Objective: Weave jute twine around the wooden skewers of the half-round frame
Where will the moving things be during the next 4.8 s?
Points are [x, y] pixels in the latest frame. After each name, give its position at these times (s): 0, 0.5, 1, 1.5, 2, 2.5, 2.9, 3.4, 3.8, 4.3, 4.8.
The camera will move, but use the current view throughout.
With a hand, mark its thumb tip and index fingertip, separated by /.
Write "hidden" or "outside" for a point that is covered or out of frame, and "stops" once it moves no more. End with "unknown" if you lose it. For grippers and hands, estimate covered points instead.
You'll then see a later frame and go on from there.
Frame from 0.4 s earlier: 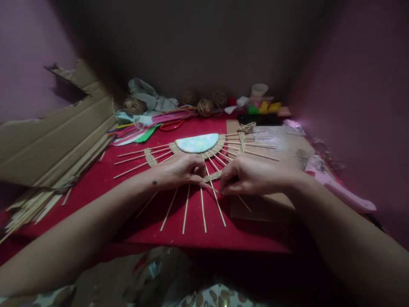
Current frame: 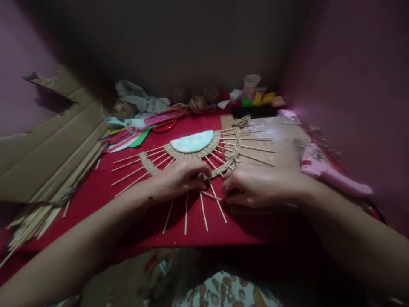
jute twine strand with small bundle: [238, 152] [241, 157] [253, 169] [260, 171] [264, 169] [265, 169] [265, 169] [266, 170] [265, 170] [261, 173] [260, 173]
left hand: [208, 186]/[207, 182] [213, 189]/[213, 192] [214, 186]/[209, 192] [218, 187]/[210, 194] [219, 186]/[211, 191] [218, 187]/[211, 191] [218, 187]/[213, 192] [218, 187]/[213, 193] [212, 199]/[216, 195] [216, 201]/[215, 197] [215, 200]/[211, 199]
right hand: [229, 200]/[233, 205] [231, 203]/[238, 212] [236, 238]/[238, 248] [244, 240]/[241, 248] [249, 240]/[242, 242] [245, 231]/[244, 244] [247, 228]/[249, 245] [248, 220]/[250, 236] [245, 222]/[245, 235] [240, 238]/[241, 255] [239, 237]/[238, 253]

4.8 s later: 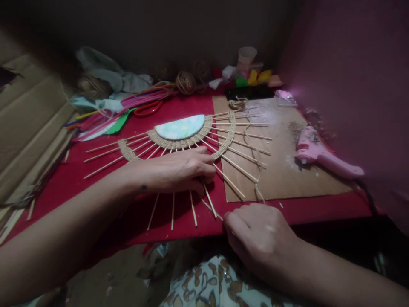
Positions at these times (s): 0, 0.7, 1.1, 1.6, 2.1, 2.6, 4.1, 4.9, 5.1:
half-round skewer frame with pale blue center: [181, 148] [179, 148] [178, 148] [172, 136] [173, 136] [174, 136] [176, 139] stops
jute twine strand with small bundle: [257, 159] [247, 141] [271, 149] [227, 106] [227, 105] [224, 106] [230, 105] stops
left hand: [208, 190]/[203, 189] [205, 191]/[200, 191] [203, 183]/[194, 192] [194, 160]/[192, 166] [184, 157]/[187, 152] [183, 156]/[187, 155] [205, 151]/[206, 147] [213, 150]/[215, 149] [213, 150]/[214, 149]
right hand: [235, 227]/[234, 241] [245, 168]/[252, 175] [273, 184]/[280, 194] [233, 109]/[233, 113] [235, 115]/[233, 119] [209, 139]/[210, 146] [227, 138]/[225, 143] [233, 142]/[228, 147] [236, 149]/[234, 156]

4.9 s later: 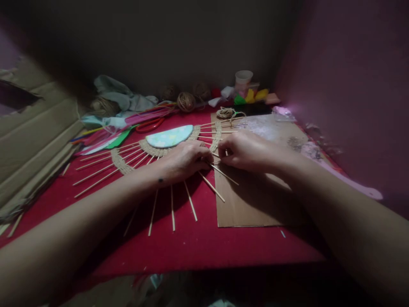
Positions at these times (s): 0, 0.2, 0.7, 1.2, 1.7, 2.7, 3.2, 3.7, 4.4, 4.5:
half-round skewer frame with pale blue center: [172, 153] [171, 154] [170, 153] [169, 154] [169, 154] [159, 159] [169, 154] [169, 152] [157, 143] [156, 142]
left hand: [208, 166]/[211, 166] [208, 166]/[209, 165] [207, 160]/[204, 160] [208, 167]/[205, 167] [213, 170]/[215, 155] [206, 166]/[212, 163] [192, 169]/[196, 172] [192, 170]/[193, 169] [187, 153]/[188, 153] [186, 152]/[188, 151]
right hand: [228, 158]/[223, 164] [230, 166]/[229, 173] [247, 177]/[247, 182] [238, 134]/[236, 138] [237, 136]/[235, 140] [225, 159]/[226, 165] [224, 165]/[226, 173] [229, 168]/[232, 175] [230, 170]/[236, 174] [232, 179]/[235, 180]

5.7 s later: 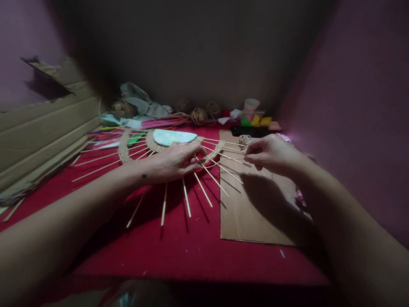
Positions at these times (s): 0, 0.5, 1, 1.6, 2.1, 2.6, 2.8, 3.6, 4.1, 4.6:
half-round skewer frame with pale blue center: [173, 153] [171, 151] [171, 150] [169, 147] [173, 152] [182, 161] [179, 165] [175, 160] [165, 157] [167, 158]
jute twine strand with small bundle: [244, 147] [244, 147] [244, 146] [245, 146] [246, 144] [247, 146] [247, 146] [249, 145] [256, 148] [245, 143]
left hand: [203, 164]/[203, 160] [200, 161]/[206, 157] [198, 161]/[204, 162] [199, 158]/[199, 158] [201, 166]/[199, 163] [204, 183]/[204, 177] [197, 193]/[198, 188] [237, 165]/[226, 165] [230, 154]/[217, 155] [234, 159]/[231, 150]
right hand: [249, 160]/[248, 164] [246, 155]/[250, 160] [244, 170]/[244, 178] [245, 154]/[250, 161] [245, 144]/[250, 148] [247, 150]/[253, 154] [242, 159]/[251, 163] [241, 155]/[247, 156] [265, 159]/[272, 160] [247, 139]/[251, 144]

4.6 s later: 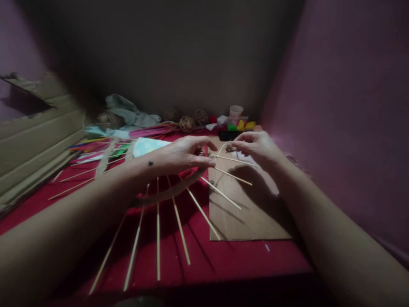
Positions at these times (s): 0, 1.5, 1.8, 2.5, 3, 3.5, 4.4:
half-round skewer frame with pale blue center: [153, 167] [147, 163] [147, 163] [154, 171] [157, 174] [153, 176] [158, 178]
jute twine strand with small bundle: [229, 148] [231, 152] [234, 150] [229, 162] [231, 151] [235, 176] [242, 186]
left hand: [218, 164]/[216, 156] [210, 153]/[216, 148] [211, 156]/[217, 152] [214, 166]/[220, 161] [209, 170]/[213, 158] outside [264, 201]/[239, 180]
right hand: [230, 144]/[234, 148] [214, 189]/[211, 193] [241, 146]/[236, 134] [221, 160]/[224, 166] [220, 173]/[222, 179] [217, 167]/[220, 169] [219, 171]/[222, 170]

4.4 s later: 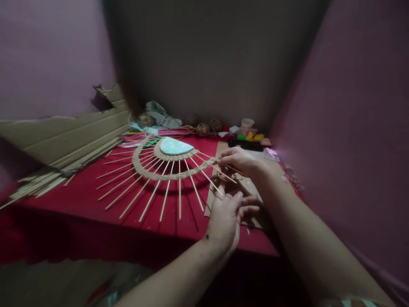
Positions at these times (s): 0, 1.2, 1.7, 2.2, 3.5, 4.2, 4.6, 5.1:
jute twine strand with small bundle: [234, 179] [231, 197] hidden hidden [139, 170] [204, 175] [202, 180] [208, 185]
left hand: [247, 191]/[233, 175] [217, 203]/[223, 231] unknown
right hand: [218, 166]/[221, 165] [221, 166]/[222, 167] [221, 166]/[219, 168] [218, 170]/[216, 172] [227, 164]/[221, 165] [221, 164]/[215, 162] [216, 173]/[207, 171] [204, 175]/[207, 179]

